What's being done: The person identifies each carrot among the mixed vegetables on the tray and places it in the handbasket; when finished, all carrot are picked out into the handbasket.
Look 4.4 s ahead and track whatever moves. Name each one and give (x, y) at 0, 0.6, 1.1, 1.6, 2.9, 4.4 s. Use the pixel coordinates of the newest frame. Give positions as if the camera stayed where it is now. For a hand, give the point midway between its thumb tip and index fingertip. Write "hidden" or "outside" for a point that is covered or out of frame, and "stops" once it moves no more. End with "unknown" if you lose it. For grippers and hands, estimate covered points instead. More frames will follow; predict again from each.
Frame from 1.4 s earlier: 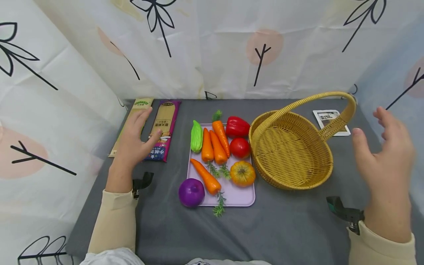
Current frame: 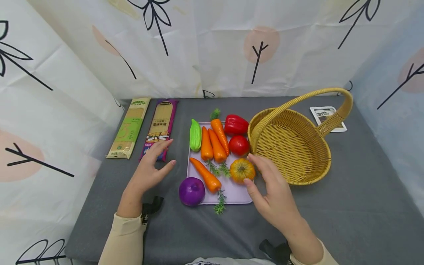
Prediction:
orange carrot with green leaves: (207, 177) (207, 177) (206, 175) (206, 175) (243, 163) (285, 150)
left hand: (172, 153) (183, 158) (186, 162) stops
right hand: (246, 169) (216, 178) (212, 183) (211, 184) (259, 176) (295, 160)

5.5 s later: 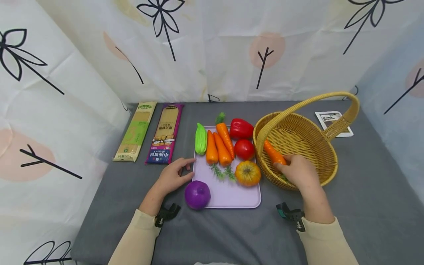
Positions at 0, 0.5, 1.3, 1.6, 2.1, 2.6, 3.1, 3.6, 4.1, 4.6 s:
orange carrot with green leaves: (223, 150) (223, 150) (223, 150) (223, 150) (223, 150) (223, 150) (221, 149) (219, 147) (219, 146) (218, 139)
right hand: (280, 162) (281, 160) (299, 137) (294, 138) (244, 145) (221, 148) (220, 149) (219, 157) (219, 159) (219, 149)

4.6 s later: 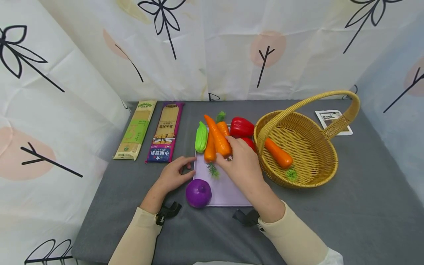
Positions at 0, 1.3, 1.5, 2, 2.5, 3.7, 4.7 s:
orange carrot with green leaves: (219, 137) (299, 135) (314, 136) (335, 143) (314, 144) (285, 145) (285, 147)
right hand: (221, 147) (309, 148) (322, 149) (344, 157) (322, 155) (295, 150) (309, 132)

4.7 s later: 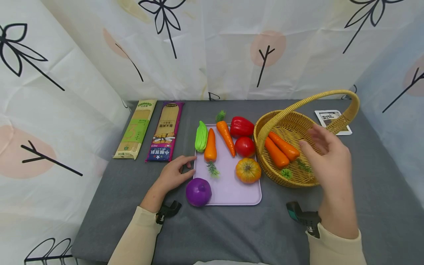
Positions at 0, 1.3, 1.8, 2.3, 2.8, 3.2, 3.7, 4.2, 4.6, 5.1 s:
orange carrot with green leaves: (211, 146) (211, 146) (211, 146) (211, 144) (212, 144) (213, 141) (215, 130) (227, 125) (253, 123) (291, 132)
right hand: (308, 132) (216, 141) (204, 148) (211, 154) (214, 151) (214, 149) (216, 141) (230, 140) (256, 141) (300, 150)

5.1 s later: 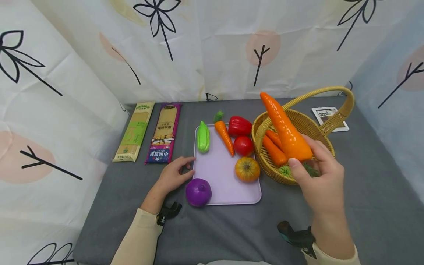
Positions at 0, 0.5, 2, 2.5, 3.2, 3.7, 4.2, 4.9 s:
orange carrot with green leaves: (287, 130) (326, 146) (289, 136) (286, 140) stops
right hand: (296, 147) (331, 162) (300, 142) (297, 146) (311, 126) (295, 122) (248, 125) (214, 137)

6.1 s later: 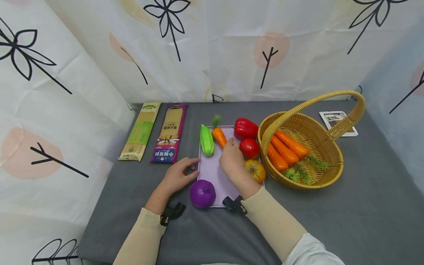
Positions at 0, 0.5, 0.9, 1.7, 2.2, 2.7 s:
orange carrot with green leaves: (221, 138) (218, 132) (219, 123) (291, 121) (333, 137) (332, 142)
right hand: (228, 147) (222, 143) (223, 132) (299, 138) (340, 154) (339, 157)

